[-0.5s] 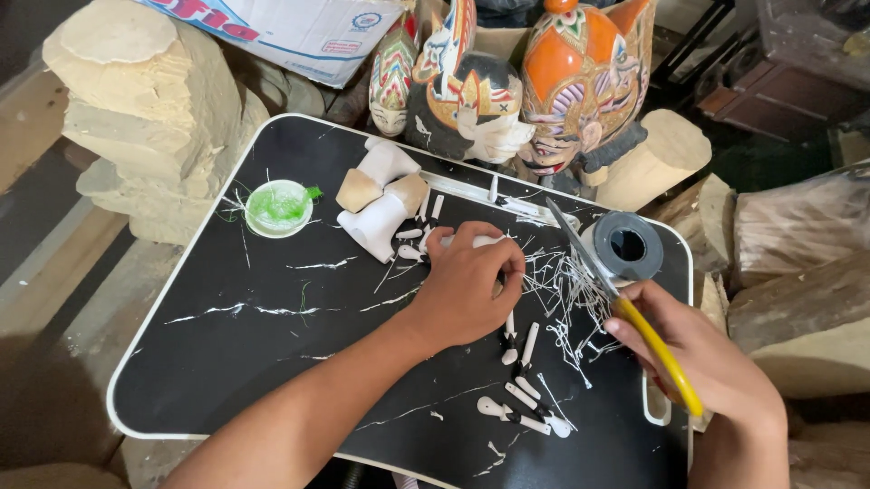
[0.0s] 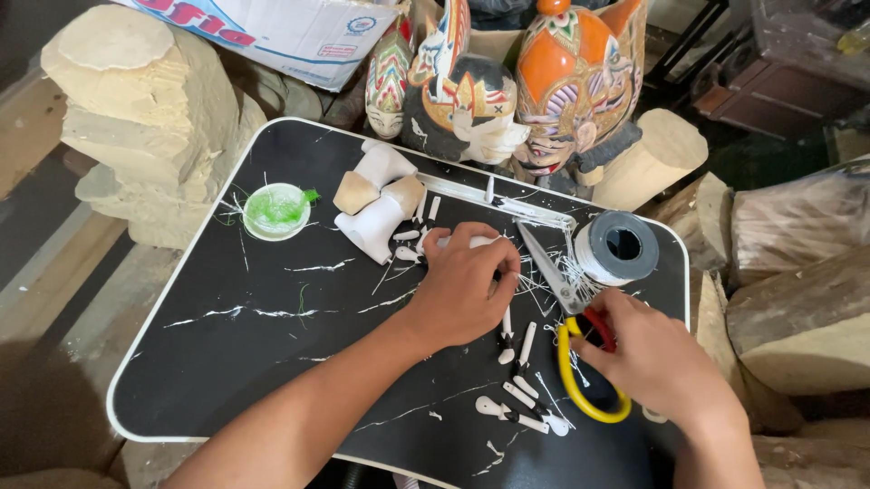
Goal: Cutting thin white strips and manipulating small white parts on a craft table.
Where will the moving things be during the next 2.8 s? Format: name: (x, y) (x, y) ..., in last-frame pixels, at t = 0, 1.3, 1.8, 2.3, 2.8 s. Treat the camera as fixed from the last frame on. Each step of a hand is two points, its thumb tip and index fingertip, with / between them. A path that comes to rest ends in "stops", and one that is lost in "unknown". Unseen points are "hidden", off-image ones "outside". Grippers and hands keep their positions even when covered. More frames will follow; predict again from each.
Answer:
white jointed puppet piece with string: (507, 322) (523, 314) (530, 308) stops
left hand: (510, 274)/(511, 281) (524, 283)/(527, 283) (526, 281)/(528, 281) (522, 288)/(524, 285) (523, 289)/(522, 288)
right hand: (573, 344)/(601, 332) (548, 272)/(547, 267) (557, 269)/(559, 267) (551, 283)/(550, 275) (554, 272)/(547, 272)

